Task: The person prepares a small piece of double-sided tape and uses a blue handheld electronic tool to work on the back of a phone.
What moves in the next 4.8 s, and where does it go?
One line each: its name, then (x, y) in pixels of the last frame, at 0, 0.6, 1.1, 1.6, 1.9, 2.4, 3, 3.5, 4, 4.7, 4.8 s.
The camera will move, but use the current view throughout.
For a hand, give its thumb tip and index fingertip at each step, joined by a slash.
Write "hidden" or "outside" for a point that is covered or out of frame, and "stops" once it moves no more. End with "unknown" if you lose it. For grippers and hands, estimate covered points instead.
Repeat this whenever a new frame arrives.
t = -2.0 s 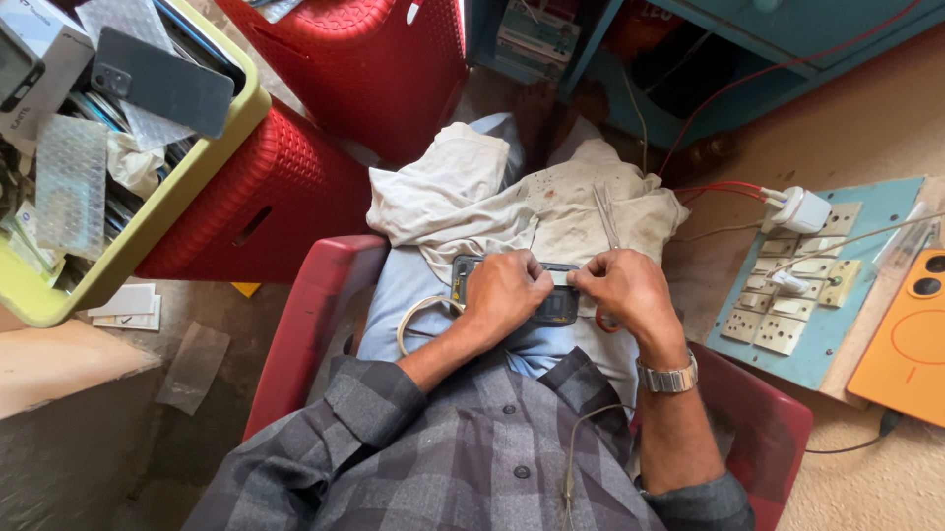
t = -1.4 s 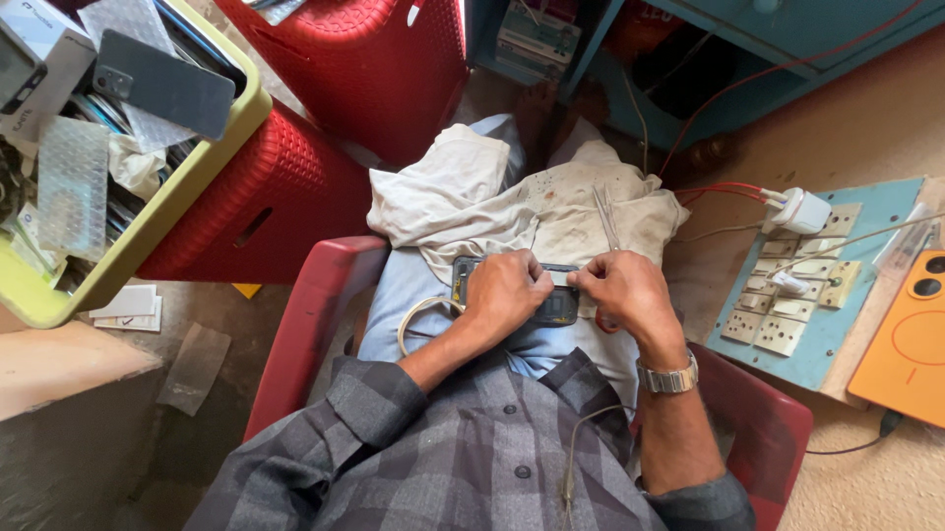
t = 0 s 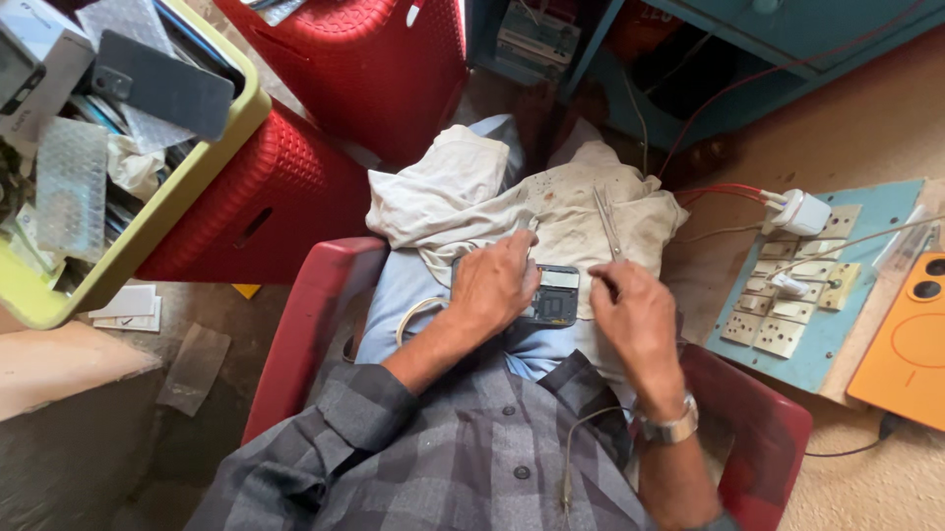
left hand: (533, 266)/(529, 245) (539, 271)/(541, 257) (537, 265)/(540, 255) (544, 282)/(541, 265) stops
right hand: (594, 279)/(593, 266) (569, 312)/(566, 272) (553, 325)/(539, 283) (582, 316)/(572, 285) (584, 320)/(567, 284) (579, 320)/(559, 288) (584, 305)/(576, 279) (576, 312)/(563, 276) (579, 314)/(574, 284) (575, 315)/(565, 291) (573, 317)/(561, 292)

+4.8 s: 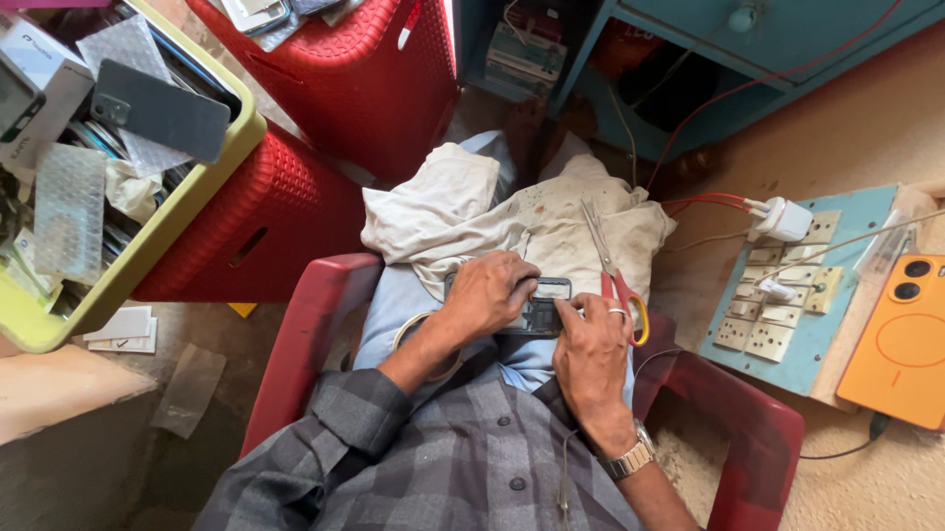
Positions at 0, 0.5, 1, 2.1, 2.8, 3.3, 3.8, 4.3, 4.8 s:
opened phone with exposed battery: (515, 307) (522, 292) (530, 296) (599, 259) (564, 320) (560, 321) (557, 324) (554, 314) (511, 301)
red-handled scissors: (608, 274) (605, 272) (594, 239) stops
left hand: (535, 285)/(534, 277) (528, 270)/(532, 260) (519, 258)/(524, 251) (529, 278)/(525, 265) (561, 237)/(564, 245) (553, 262)/(558, 252) (555, 265)/(552, 255) (539, 253)/(541, 234) (506, 267)/(512, 239)
right hand: (568, 324)/(556, 299) (619, 302)/(621, 286) (575, 270)/(565, 250) (654, 230)/(646, 209) (604, 261)/(586, 244) (599, 262)/(581, 247) (593, 267)/(580, 250) (585, 257)/(567, 241) (551, 297)/(534, 292)

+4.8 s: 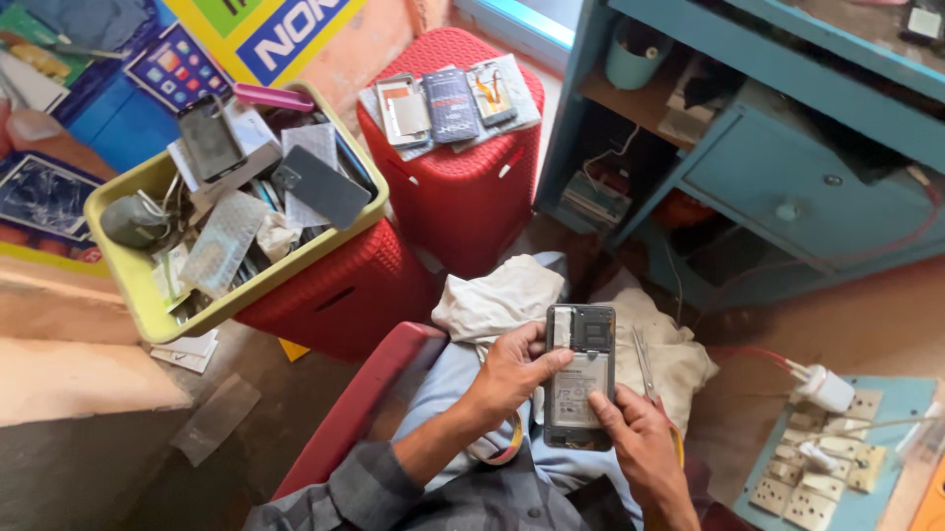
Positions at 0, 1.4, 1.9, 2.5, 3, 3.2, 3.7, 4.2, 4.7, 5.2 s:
opened phone with exposed battery: (579, 376) (448, 142) (443, 104) stops
red-handled scissors: (647, 381) (647, 381) (647, 381) (647, 381) (643, 371) (649, 386) (654, 413) (634, 374) outside outside
roll of double-sided tape: (496, 435) (496, 435) (496, 435) (496, 435) (496, 435) (496, 435) (490, 412) (558, 373) outside outside
left hand: (569, 357)/(576, 336) (446, 152)/(449, 141) (439, 119)/(428, 108) (509, 330)/(501, 313) (500, 364)/(504, 335) (473, 353)/(481, 344) (486, 393)/(480, 378) (555, 345)/(562, 324) (499, 347)/(495, 305) (478, 345)/(483, 323)
right hand: (598, 399)/(582, 392) (631, 410)/(665, 385) (625, 415)/(664, 381) (623, 396)/(653, 373) (631, 396)/(657, 381) (636, 395)/(660, 389) (653, 389)/(664, 381) (590, 386)/(576, 380) outside outside

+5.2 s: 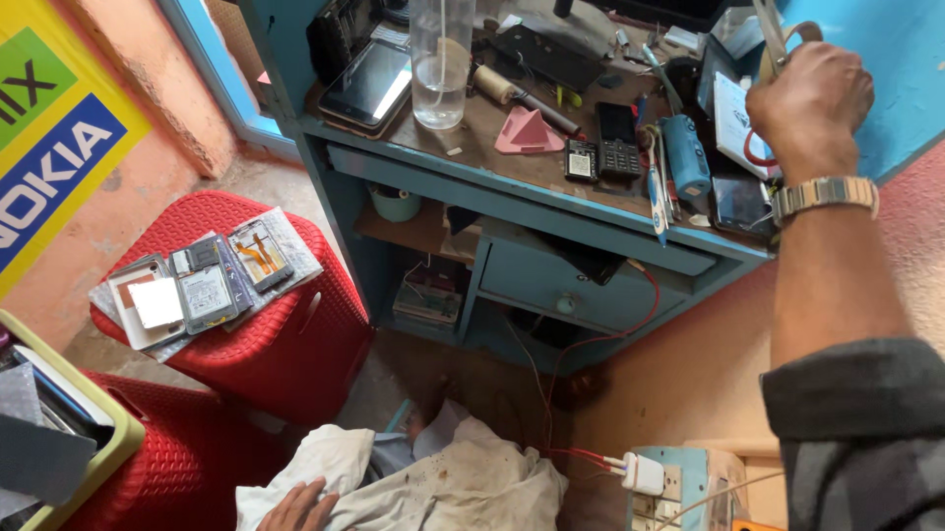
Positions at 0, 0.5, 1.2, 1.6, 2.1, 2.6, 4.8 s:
red-handled scissors: (771, 81) (772, 101) (762, 131) (757, 146) hidden hidden hidden
roll of double-sided tape: (790, 52) (733, 109) (733, 109) (733, 109) hidden hidden hidden
stained white cloth: (413, 490) (413, 490) (413, 490) (413, 490) (413, 490) (394, 468) outside
left hand: (343, 514)/(344, 483) (347, 499)/(349, 483) (352, 488)/(355, 470) (348, 511)/(355, 486) outside/(362, 525) (288, 487)/(281, 475) outside
right hand: (771, 89)/(798, 69) (747, 82)/(782, 79) (767, 109)/(782, 107) (765, 99)/(779, 74) (497, 491)/(493, 459) (487, 475)/(489, 466) unknown

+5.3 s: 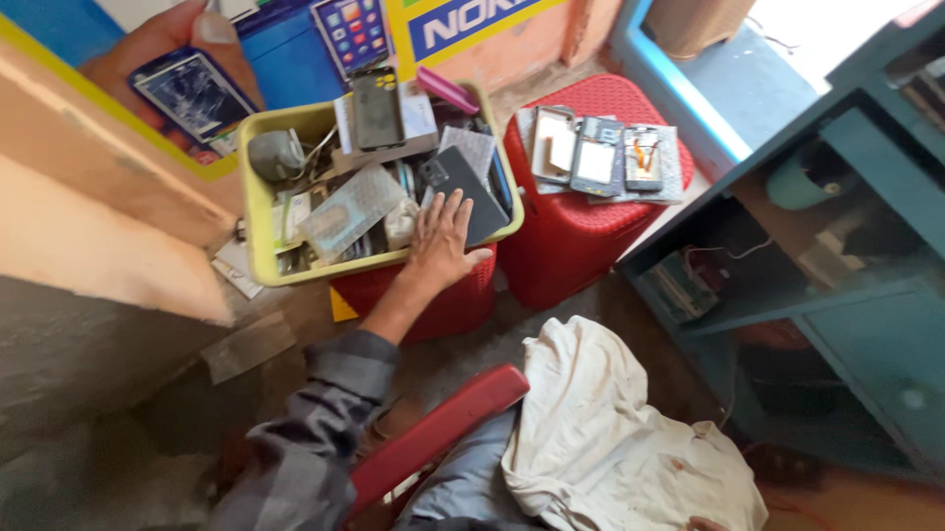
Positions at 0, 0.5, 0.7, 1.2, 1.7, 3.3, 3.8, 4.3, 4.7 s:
dark gray phone back cover: (464, 193) (529, 198) (648, 298) (675, 342) (690, 366) (706, 358) (730, 368) (703, 371) (699, 369)
left hand: (483, 250)/(462, 196) (513, 253)/(527, 232) (585, 346)/(611, 326) (582, 280)/(590, 255) (581, 170)/(546, 127) (635, 295)/(700, 317) (644, 298)/(701, 321) (629, 314)/(668, 323) (624, 316)/(663, 319)

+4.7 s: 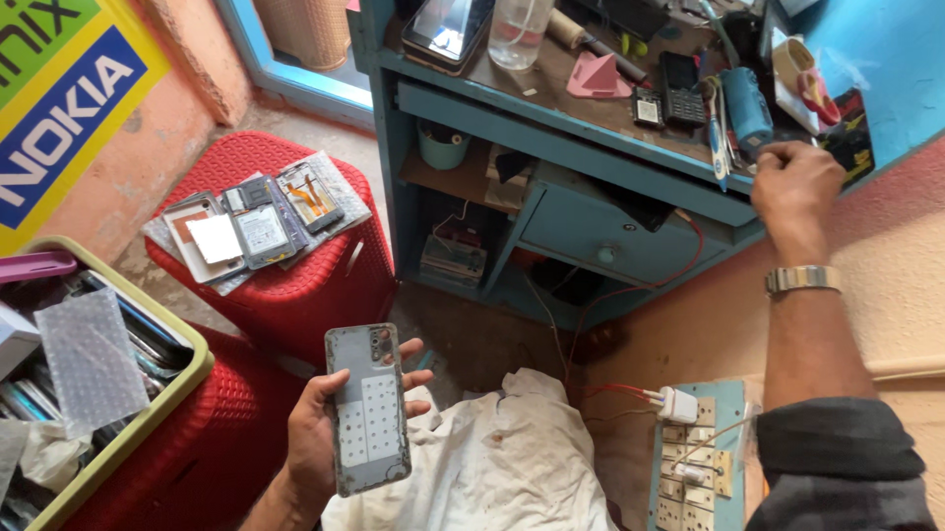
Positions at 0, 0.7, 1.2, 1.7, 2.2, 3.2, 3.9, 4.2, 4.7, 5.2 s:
dark gray phone back cover: (368, 409) (373, 391) (365, 386) (364, 386) (395, 430) (469, 470) (511, 435) stops
blue handheld rotary tool: (746, 106) hidden hidden hidden (640, 426) outside outside outside outside outside
left hand: (340, 373)/(392, 336) (348, 360)/(406, 329) (338, 356)/(394, 323) (340, 358)/(401, 329) (377, 408)/(432, 366) (473, 471)/(478, 426) (508, 444)/(516, 408) (504, 441)/(505, 402) (504, 451)/(515, 413) (502, 450)/(512, 406)
right hand: (771, 157)/(765, 152) (566, 355)/(575, 342) (522, 484)/(533, 471) (528, 455)/(542, 439) (644, 377)/(620, 323) (598, 510)/(563, 487) outside/(596, 489) stops

